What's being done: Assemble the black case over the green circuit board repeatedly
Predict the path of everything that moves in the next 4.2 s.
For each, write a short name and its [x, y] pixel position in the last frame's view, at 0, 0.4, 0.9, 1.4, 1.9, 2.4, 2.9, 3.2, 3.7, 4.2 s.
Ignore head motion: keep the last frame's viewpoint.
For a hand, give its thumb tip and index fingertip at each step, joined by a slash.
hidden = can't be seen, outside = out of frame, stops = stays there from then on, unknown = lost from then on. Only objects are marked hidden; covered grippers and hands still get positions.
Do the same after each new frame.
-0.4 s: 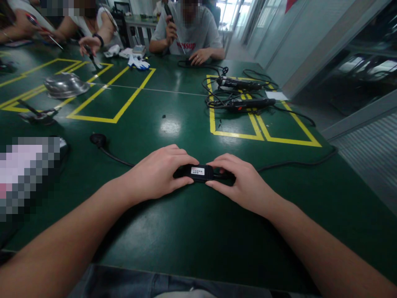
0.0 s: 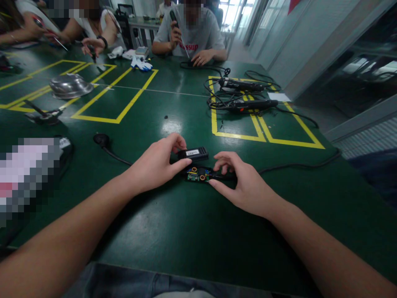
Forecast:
black case cover with white label: [193, 154] [184, 151] [183, 150] [183, 150] [183, 150] [189, 153] [199, 173] [199, 173] [196, 158] [187, 156]
left hand: [189, 161]/[186, 151] [183, 158]/[180, 155] [186, 174]/[183, 177] [183, 175]/[181, 179] [180, 173]/[181, 178] [187, 161]/[194, 146] [196, 181]/[203, 171] [195, 183]/[202, 172] [191, 167]/[187, 163] [185, 175]/[180, 174]
right hand: [212, 180]/[211, 162] [215, 176]/[213, 177] [214, 176]/[213, 177] [215, 176]/[212, 178] [215, 175]/[213, 180] [217, 182]/[212, 158] [207, 182]/[206, 171] [206, 183]/[207, 174] [212, 180]/[213, 169] [213, 177]/[212, 180]

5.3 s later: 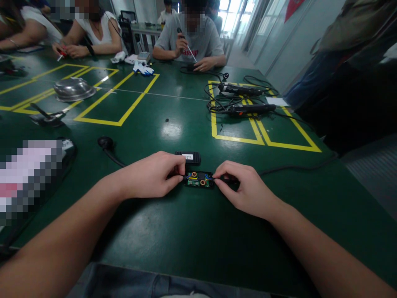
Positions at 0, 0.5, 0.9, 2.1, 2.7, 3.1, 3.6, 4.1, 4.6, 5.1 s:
black case cover with white label: [188, 157] [188, 157] [190, 156] [199, 176] [189, 159] [189, 159] [189, 159] [189, 159] [190, 161] [195, 158]
left hand: [181, 179]/[180, 181] [181, 175]/[181, 178] [188, 164]/[193, 152] [197, 185]/[204, 175] [187, 166]/[185, 165] [186, 178]/[182, 181] [185, 177]/[183, 180] [179, 177]/[180, 183] [188, 165]/[194, 157] [192, 164]/[199, 157]
right hand: [217, 179]/[214, 184] [216, 179]/[214, 183] [223, 180]/[215, 165] [208, 185]/[206, 175] [214, 181]/[214, 183] [213, 180]/[213, 183] [216, 179]/[213, 181] [215, 180]/[215, 185] [219, 180]/[213, 176] [220, 183]/[212, 164]

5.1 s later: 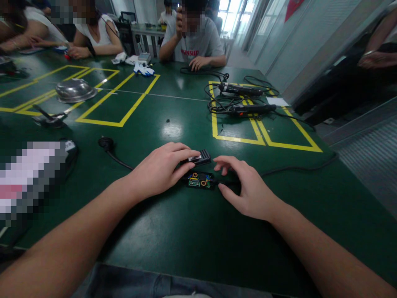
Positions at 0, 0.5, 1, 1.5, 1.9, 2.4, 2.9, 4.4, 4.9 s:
black case cover with white label: [196, 158] [201, 177] [201, 177] [200, 176] [187, 159] [188, 158] [188, 158] [201, 178] [194, 159]
left hand: [192, 164]/[200, 157] [198, 185]/[206, 178] [196, 185]/[204, 177] [196, 186]/[203, 176] [185, 162]/[184, 158] [187, 180]/[182, 182] [180, 179]/[181, 183] [198, 188]/[203, 176] [191, 167]/[190, 158]
right hand: [220, 183]/[212, 164] [210, 185]/[208, 177] [211, 186]/[210, 178] [209, 186]/[208, 176] [215, 182]/[215, 182] [215, 182]/[214, 184] [219, 180]/[217, 184] [208, 188]/[209, 178] [212, 185]/[211, 167]

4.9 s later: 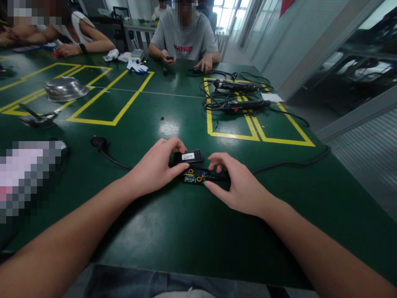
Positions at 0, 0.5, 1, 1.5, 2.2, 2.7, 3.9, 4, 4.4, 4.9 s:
black case cover with white label: [189, 157] [189, 159] [189, 159] [189, 159] [189, 159] [189, 159] [196, 176] stops
left hand: [187, 165]/[185, 157] [183, 167]/[180, 164] [180, 177]/[176, 181] [177, 180]/[176, 185] [174, 175]/[173, 181] [182, 164]/[191, 160] [187, 183]/[194, 175] [188, 182]/[194, 175] [187, 183]/[192, 176] [187, 183]/[190, 178]
right hand: [207, 182]/[207, 164] [211, 178]/[209, 177] [214, 177]/[213, 180] [214, 181]/[214, 185] [212, 178]/[212, 182] [215, 179]/[213, 180] [206, 185]/[204, 176] stops

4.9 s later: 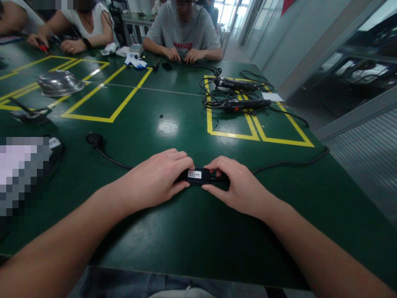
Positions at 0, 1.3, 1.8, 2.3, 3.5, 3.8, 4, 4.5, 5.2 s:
black case cover with white label: [195, 175] [189, 154] [188, 154] [188, 154] [192, 171] [192, 171] [192, 171] [192, 171] hidden
left hand: [186, 182]/[189, 177] [182, 164]/[178, 165] [177, 172]/[175, 174] [171, 172]/[171, 176] [182, 176]/[190, 166] [183, 178]/[191, 168] [184, 178]/[191, 168] [186, 180]/[195, 161] [206, 187]/[209, 172]
right hand: [205, 185]/[204, 177] [210, 177]/[208, 179] [205, 175]/[205, 176] [208, 175]/[207, 178] [213, 183]/[201, 159] [202, 181]/[198, 170] [201, 180]/[198, 171] [200, 180]/[199, 172] [194, 192]/[197, 154]

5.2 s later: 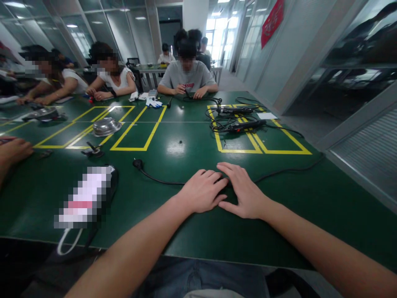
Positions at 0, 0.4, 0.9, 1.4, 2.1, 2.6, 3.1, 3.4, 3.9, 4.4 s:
black case cover with white label: hidden hidden hidden [209, 180] [201, 168] stops
left hand: [226, 196]/[226, 183] [225, 192]/[224, 184] [218, 188]/[223, 179] [212, 189]/[215, 176] [196, 173]/[206, 165] [192, 185]/[192, 184] [193, 184]/[192, 186] [189, 182]/[190, 184] [187, 184]/[190, 187] [199, 170]/[194, 169]
right hand: [216, 200]/[215, 168] [211, 198]/[208, 170] [208, 180]/[211, 169] [214, 182]/[212, 177] [220, 185]/[222, 182] [221, 186]/[220, 186] [220, 184]/[222, 185] stops

